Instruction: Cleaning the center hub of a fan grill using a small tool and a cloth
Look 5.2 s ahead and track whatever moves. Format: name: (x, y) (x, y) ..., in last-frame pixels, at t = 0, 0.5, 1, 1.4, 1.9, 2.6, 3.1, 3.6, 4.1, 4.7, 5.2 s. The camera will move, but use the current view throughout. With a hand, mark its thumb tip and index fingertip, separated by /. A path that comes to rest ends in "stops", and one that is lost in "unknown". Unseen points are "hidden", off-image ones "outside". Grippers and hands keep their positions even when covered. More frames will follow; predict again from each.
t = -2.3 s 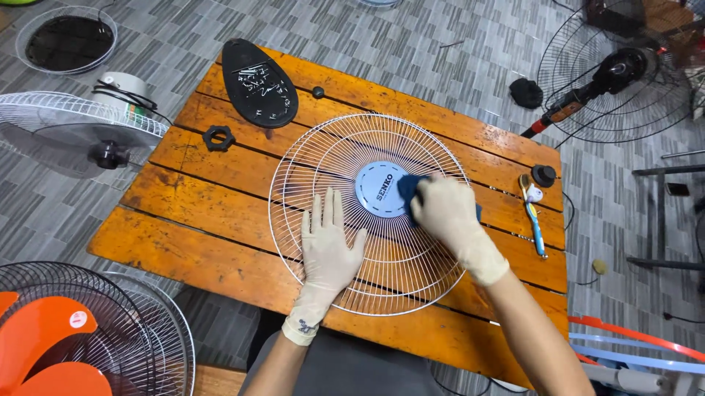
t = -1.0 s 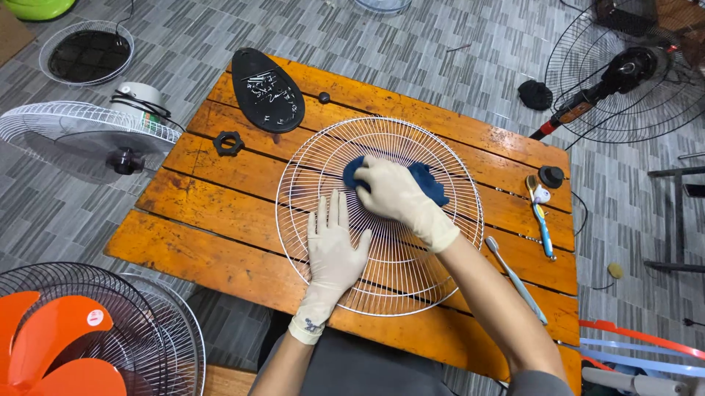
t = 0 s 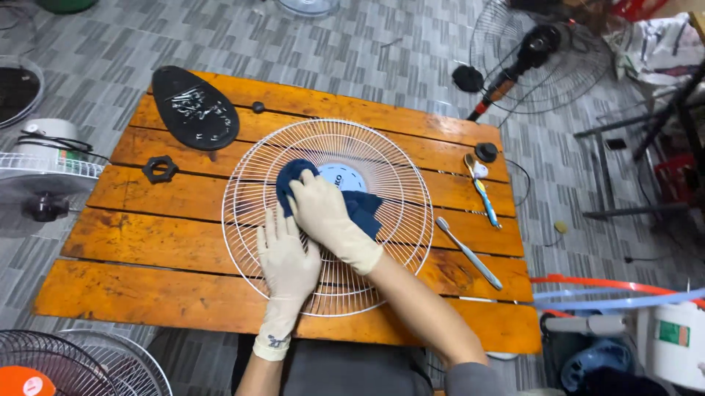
dark blue cloth: (328, 200) (371, 229) (371, 229) (372, 230) (345, 181) (382, 168) (379, 165) (387, 224) (403, 216) (383, 201) (374, 164)
left hand: (313, 245)/(290, 211) (311, 237)/(285, 205) (311, 236)/(286, 204) (311, 237)/(287, 205) (311, 236)/(286, 203) (311, 233)/(290, 200) (271, 202)/(252, 172) (271, 206)/(254, 174) (327, 190)/(297, 155) stops
right hand: (291, 200)/(294, 189) (374, 244)/(375, 230) (337, 238)/(333, 215) (339, 237)/(333, 216) (319, 182)/(304, 165) (384, 180)/(373, 163) (376, 179)/(374, 163) (364, 247)/(370, 236) (348, 206)/(347, 195) (374, 195)/(383, 193) (356, 160)/(372, 156)

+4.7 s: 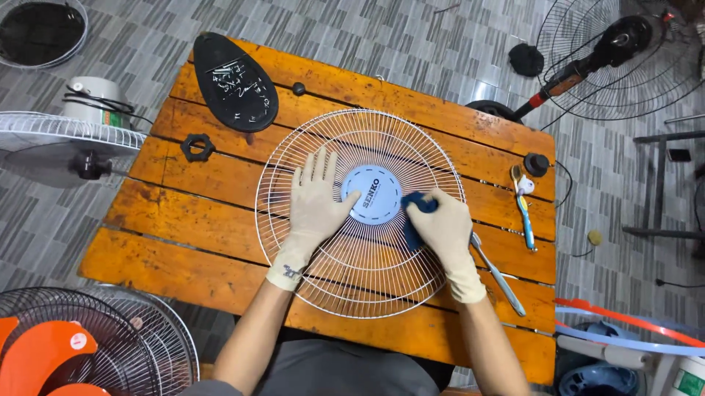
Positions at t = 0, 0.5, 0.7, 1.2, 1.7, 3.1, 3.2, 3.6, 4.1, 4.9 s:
dark blue cloth: (419, 216) (415, 175) (410, 182) (408, 213) (400, 164) (420, 212) (417, 230) (436, 211) (380, 275) (371, 232)
left hand: (360, 197)/(335, 152) (361, 197)/(335, 152) (362, 196)/(335, 152) (360, 198)/(334, 152) (333, 175)/(334, 154) (333, 176)/(332, 155) (334, 177)/(332, 155) (335, 179)/(333, 157) (327, 184)/(331, 155) (324, 185)/(330, 155)
right hand: (410, 208)/(420, 207) (397, 168)/(414, 166) (402, 183)/(418, 183) (402, 207)/(412, 205) (352, 164)/(362, 155) (396, 217)/(399, 210) (375, 238)/(376, 227) (426, 207)/(447, 186) (365, 294)/(358, 277) (348, 235)/(347, 221)

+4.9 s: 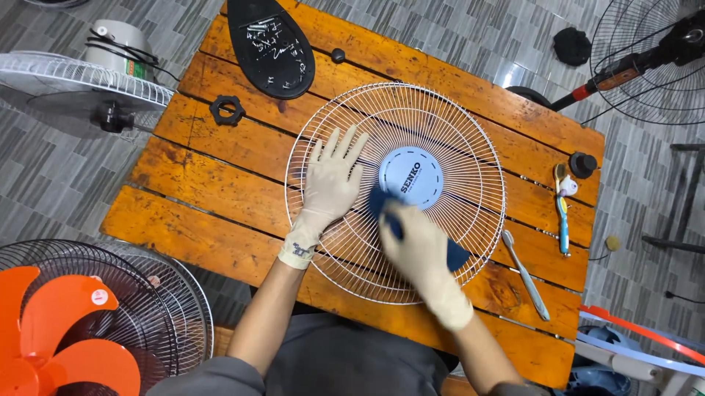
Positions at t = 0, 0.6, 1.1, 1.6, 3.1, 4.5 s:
dark blue cloth: (405, 223) (384, 214) (350, 185) (355, 197) (327, 185) (325, 178)
left hand: (360, 168)/(370, 136) (397, 244)/(387, 209) (372, 200)/(378, 186) (361, 209)/(391, 189) (343, 198)/(338, 190) (364, 182)/(384, 168)
right hand: (381, 224)/(382, 210) (405, 223)/(410, 192) (406, 179)/(416, 154) (409, 180)/(412, 157) (408, 178)/(417, 155) (408, 177)/(420, 153)

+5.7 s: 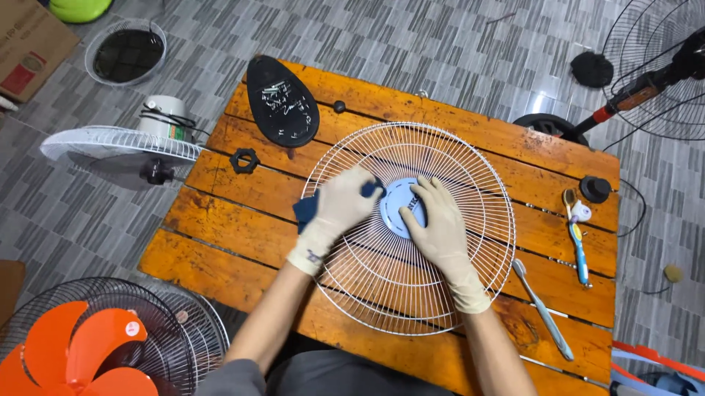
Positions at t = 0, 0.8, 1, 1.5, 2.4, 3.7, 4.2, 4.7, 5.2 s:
dark blue cloth: (325, 204) (333, 182) (334, 200) (331, 207) (346, 193) (340, 169) (343, 154) (345, 147) (348, 147)
left hand: (379, 190)/(375, 183) (371, 169)/(372, 162) (383, 197)/(384, 188) (371, 212)/(382, 194) (390, 203)/(401, 194) (397, 171)/(399, 162) (388, 146)/(392, 140) (396, 131)/(394, 126) (401, 132)/(398, 128)
right hand: (401, 209)/(412, 188) (403, 211)/(412, 188) (403, 207)/(412, 185) (404, 206)/(413, 185) (405, 206)/(414, 185) (400, 208)/(410, 187) (401, 206)/(411, 185) (401, 207)/(411, 185) (447, 191)/(452, 167)

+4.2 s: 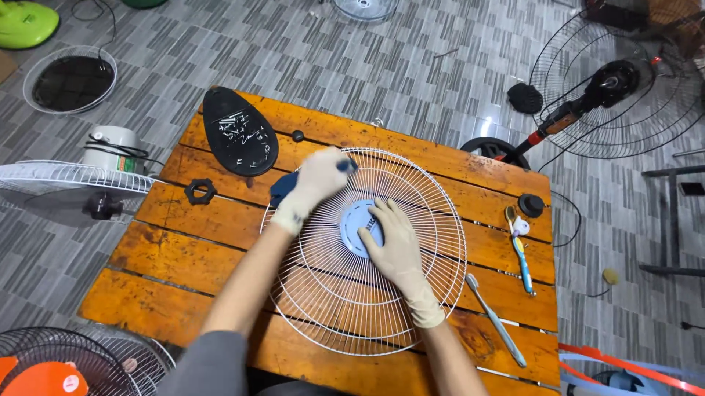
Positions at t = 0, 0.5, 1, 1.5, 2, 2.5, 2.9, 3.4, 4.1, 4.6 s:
dark blue cloth: (303, 181) (305, 174) (308, 174) (306, 175) (321, 189) (321, 166) (324, 169) (322, 171) (378, 208) (390, 195)
left hand: (346, 172)/(350, 167) (353, 158)/(351, 153) (358, 158)/(356, 155) (360, 157)/(356, 158) (375, 201)/(377, 196) (373, 158)/(374, 157) (374, 163)/(371, 164) (378, 162)/(374, 154) (401, 192)/(400, 184) (380, 254)/(364, 217)
right hand: (361, 230)/(369, 209) (361, 231)/(369, 210) (401, 214)/(405, 191) (520, 308)/(521, 227) (374, 257)/(381, 229) (374, 258)/(383, 231) (374, 259)/(382, 230) (375, 261)/(383, 233) (413, 247)/(437, 216) (383, 197)/(395, 163)

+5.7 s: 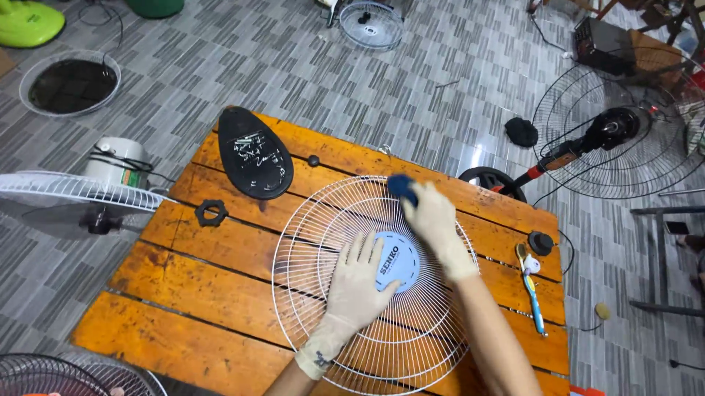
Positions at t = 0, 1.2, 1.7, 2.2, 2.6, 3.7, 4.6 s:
dark blue cloth: (404, 190) (404, 210) (337, 190) (330, 203) (356, 232) (321, 263) (345, 271)
left hand: (400, 285)/(381, 238) (400, 285)/(380, 240) (397, 289)/(396, 268) (395, 283)/(396, 266) (312, 268)/(298, 240) (297, 268)/(293, 238) (300, 268)/(294, 238)
right hand: (407, 196)/(407, 188) (393, 224)/(393, 212) (331, 204)/(327, 191) (330, 222)/(326, 210) (354, 252)/(346, 236) (312, 280)/(313, 269) (337, 283)/(333, 272)

